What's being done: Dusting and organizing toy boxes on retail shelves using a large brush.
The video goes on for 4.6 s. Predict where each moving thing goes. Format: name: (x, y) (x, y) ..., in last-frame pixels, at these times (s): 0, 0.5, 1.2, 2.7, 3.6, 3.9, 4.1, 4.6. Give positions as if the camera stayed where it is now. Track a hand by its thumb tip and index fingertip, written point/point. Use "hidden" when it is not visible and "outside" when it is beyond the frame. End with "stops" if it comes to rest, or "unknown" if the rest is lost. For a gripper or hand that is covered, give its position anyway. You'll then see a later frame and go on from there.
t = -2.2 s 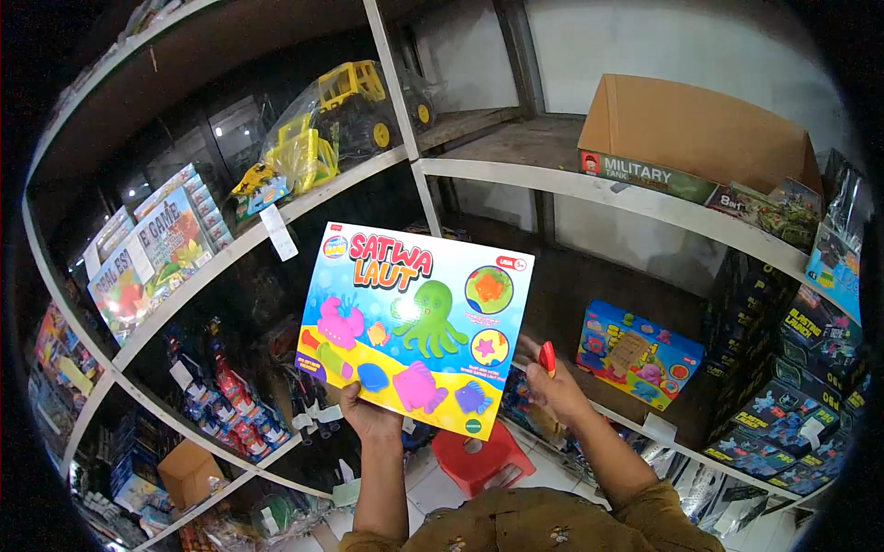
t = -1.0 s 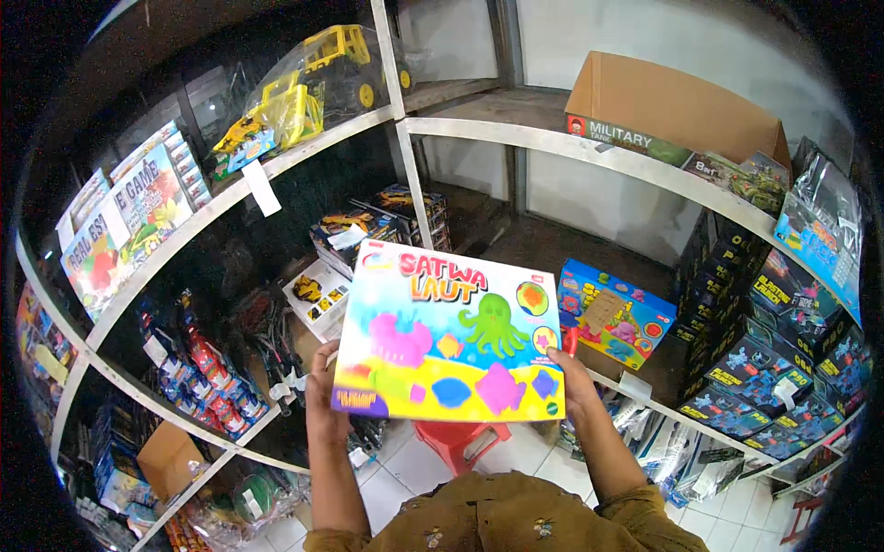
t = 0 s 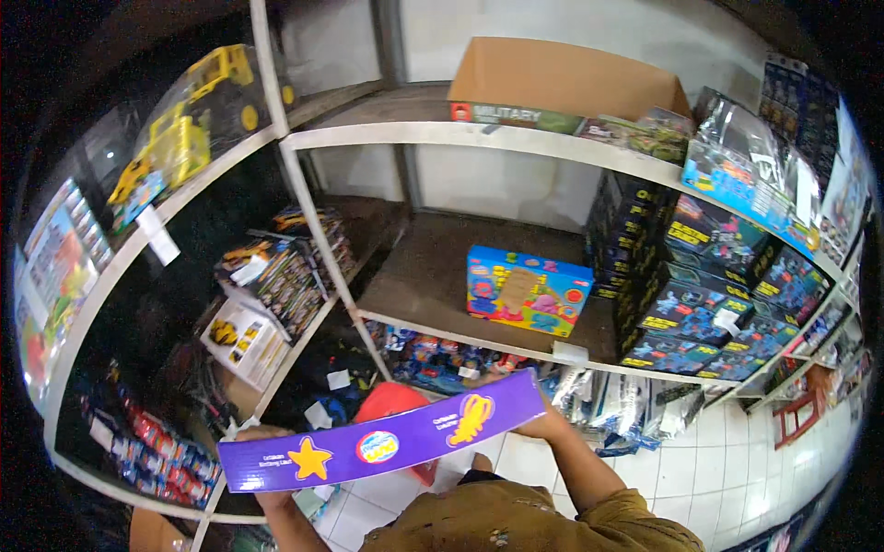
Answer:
Satwa Laut toy box: (384, 442) (384, 376) (431, 335) (379, 332) (378, 325) (388, 321) stops
brush with red-tipped handle: (544, 336) (556, 337) (557, 349) (415, 292) (414, 310) (419, 280) (425, 263) (407, 257)
white paper price tag: (570, 353) (578, 355) (586, 357) hidden hidden (386, 299) (390, 299) (391, 306)
left hand: (290, 463)/(264, 431) (314, 407)/(282, 381) (367, 345)/(335, 326) (345, 341)/(336, 321) (343, 334)/(335, 315) stops
right hand: (490, 420)/(484, 390) (551, 343)/(554, 336) (552, 351)/(562, 355) (403, 306)/(403, 296) (421, 307)/(403, 286) (414, 289)/(407, 274) (407, 282)/(417, 269) (400, 290)/(401, 275)

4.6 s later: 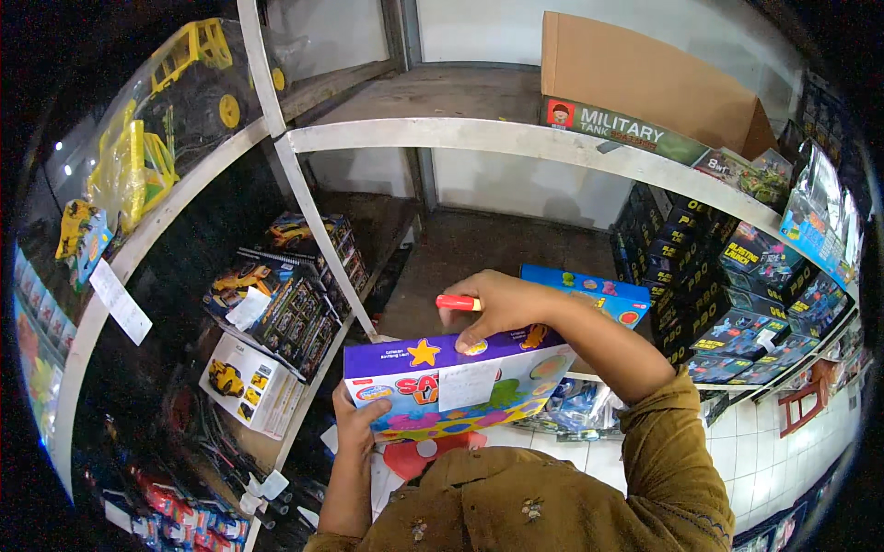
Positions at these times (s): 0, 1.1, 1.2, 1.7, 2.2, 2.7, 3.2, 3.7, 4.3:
Satwa Laut toy box: (453, 386) (435, 315) (438, 312) (439, 310) (438, 308) stops
brush with red-tipped handle: (467, 304) (457, 292) (459, 293) (448, 299) (440, 282) (458, 266) (584, 286) (594, 294) (592, 290)
blue play sand box: (591, 295) (591, 295) (591, 295) (591, 295) (591, 295) (591, 295) (571, 309) (576, 314) (576, 314)
white paper price tag: (467, 385) (435, 317) (438, 317) (437, 314) (435, 308) stops
left hand: (390, 401)/(373, 370) (384, 323)/(373, 298) (389, 320)/(376, 295) (404, 312)/(378, 299) (417, 315)/(394, 282) (421, 308)/(425, 284) (423, 310)/(427, 279) (421, 316)/(423, 280) (420, 303)/(417, 271)
right hand: (465, 350)/(459, 326) (448, 309)/(449, 293) (450, 308)/(451, 293) (444, 307)/(446, 295) (441, 303)/(436, 277) (460, 292)/(453, 259) (584, 284)/(584, 248) (597, 318)/(594, 287) (599, 312)/(596, 285)

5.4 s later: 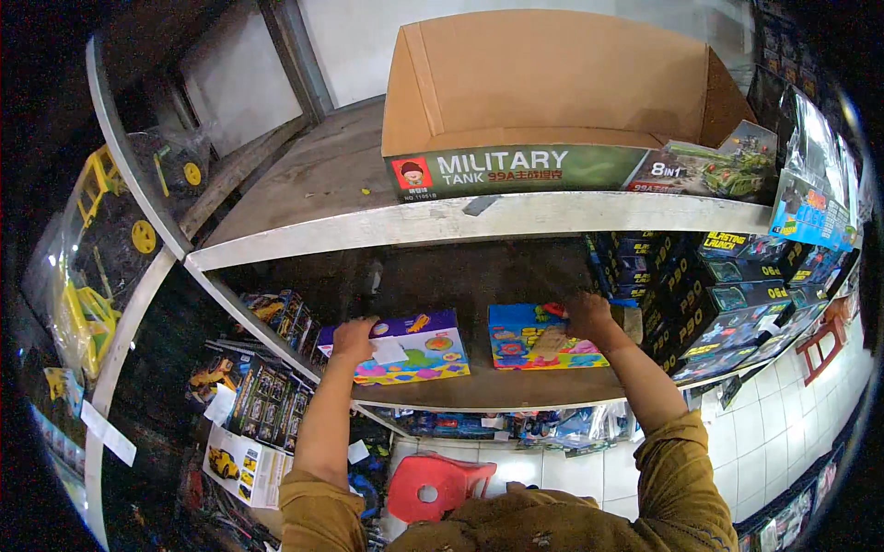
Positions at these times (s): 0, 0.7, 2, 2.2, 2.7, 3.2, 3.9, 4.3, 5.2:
brush with red-tipped handle: (559, 312) (563, 309) (567, 307) (565, 306) (566, 308) (579, 302) (556, 295) (379, 417) (295, 452)
left hand: (372, 348)/(375, 319) (377, 359)/(371, 312) (367, 353)/(369, 327) (368, 354)/(369, 326) (373, 365)/(369, 324) (393, 383)/(383, 342) (412, 495)/(389, 465) (295, 510)/(275, 512) (259, 493)/(247, 494)
right hand: (566, 329)/(568, 303) (570, 327)/(568, 304) (570, 329)/(566, 298) (571, 331)/(565, 296) (569, 332)/(565, 295) (582, 331)/(567, 288) (549, 322)/(541, 287) (373, 441)/(357, 421) (293, 463)/(286, 445)

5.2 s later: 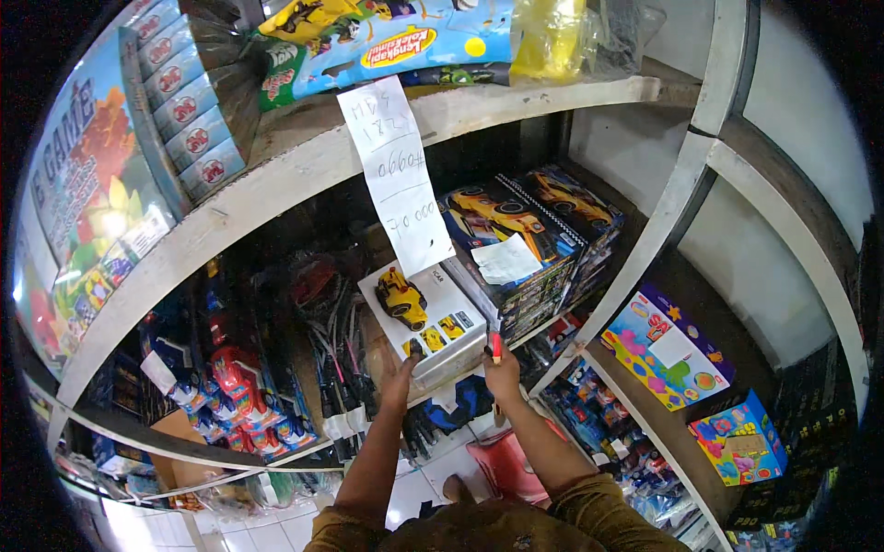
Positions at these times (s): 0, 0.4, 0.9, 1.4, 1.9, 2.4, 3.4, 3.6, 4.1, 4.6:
brush with red-tipped handle: (496, 349) (494, 356) (488, 360) (490, 361) (590, 314) (582, 258) (581, 278) (575, 304) (582, 299) (583, 245)
stack of white toy car boxes: (423, 317) (419, 319) (420, 315) (424, 315) (429, 318) (473, 319) stops
yellow racing car box: (508, 228) (508, 228) (508, 228) (508, 228) (508, 228) (503, 225) (500, 238) (495, 249) (485, 226) (506, 214)
left hand: (414, 356)/(387, 339) (411, 358)/(400, 342) (411, 358)/(394, 340) (412, 355)/(395, 338) (405, 351)/(369, 328) (502, 297)/(466, 269) (484, 286)/(461, 275) (464, 300)/(441, 298) (431, 263)/(422, 258) (433, 232)/(412, 202)
right hand: (482, 357)/(491, 334) (481, 364)/(490, 342) (477, 368)/(489, 343) (478, 374)/(489, 346) (569, 307)/(582, 288) (566, 254)/(576, 246) (565, 271)/(569, 269) (555, 296)/(557, 292) (562, 296)/(567, 282) (565, 250)/(590, 227)

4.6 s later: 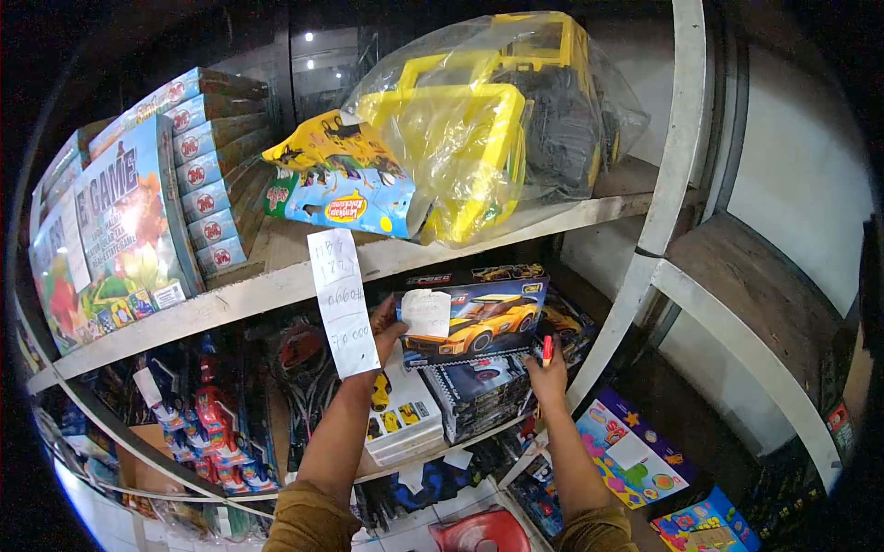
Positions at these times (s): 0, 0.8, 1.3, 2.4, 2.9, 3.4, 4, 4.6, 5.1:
brush with red-tipped handle: (547, 353) (536, 353) (538, 355) (541, 396) (518, 502) (556, 457) (538, 330) (550, 337) (510, 387)
yellow racing car box: (472, 322) (478, 309) (480, 308) (480, 303) (480, 303) (480, 303) (473, 305) (471, 329) (457, 344)
left hand: (407, 329)/(394, 299) (423, 330)/(409, 302) (426, 328)/(408, 303) (452, 398)/(421, 362) (501, 525)/(492, 486) (488, 506)/(469, 472) (397, 317)/(380, 300) (405, 305)/(405, 311) (429, 389)/(427, 385)
right hand: (528, 357)/(556, 336) (521, 357)/(536, 338) (523, 361)/(538, 339) (525, 400)/(545, 373) (505, 508)/(511, 488) (537, 465)/(543, 446) (518, 329)/(528, 330) (531, 334)/(539, 343) (490, 386)/(513, 367)

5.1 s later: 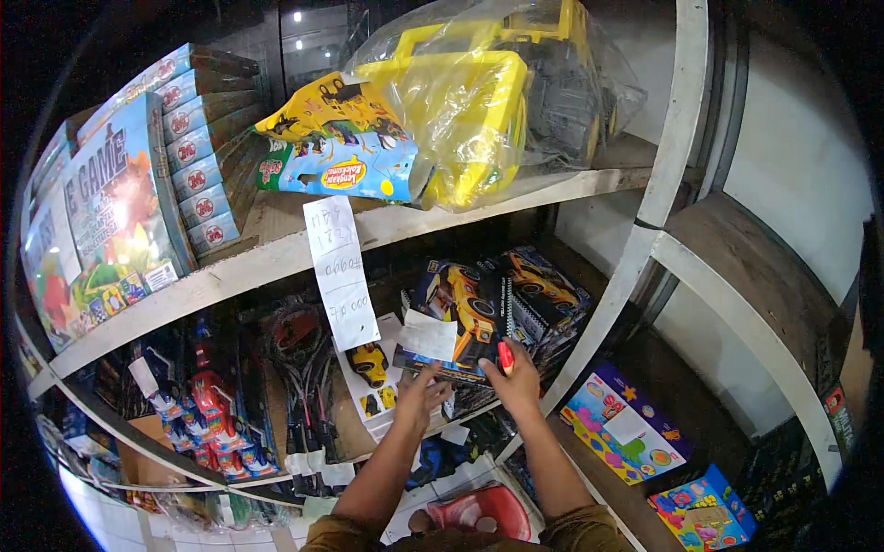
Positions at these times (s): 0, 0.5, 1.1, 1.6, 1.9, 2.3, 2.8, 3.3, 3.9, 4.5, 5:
brush with red-tipped handle: (507, 360) (523, 357) (530, 333) (533, 333) (528, 344) (529, 414) (546, 494) outside outside outside outside
left hand: (426, 363)/(423, 360) (421, 371)/(413, 361) (446, 366)/(435, 357) (452, 364)/(440, 355) (449, 363)/(434, 350) (468, 407)/(441, 383) (494, 498)/(479, 463) outside/(483, 526) outside outside outside
right hand: (487, 360)/(509, 340) (502, 366)/(513, 336) (515, 338)/(523, 318) (517, 340)/(529, 316) (516, 354)/(532, 324) (515, 423)/(526, 393) (530, 502)/(545, 473) outside outside outside outside

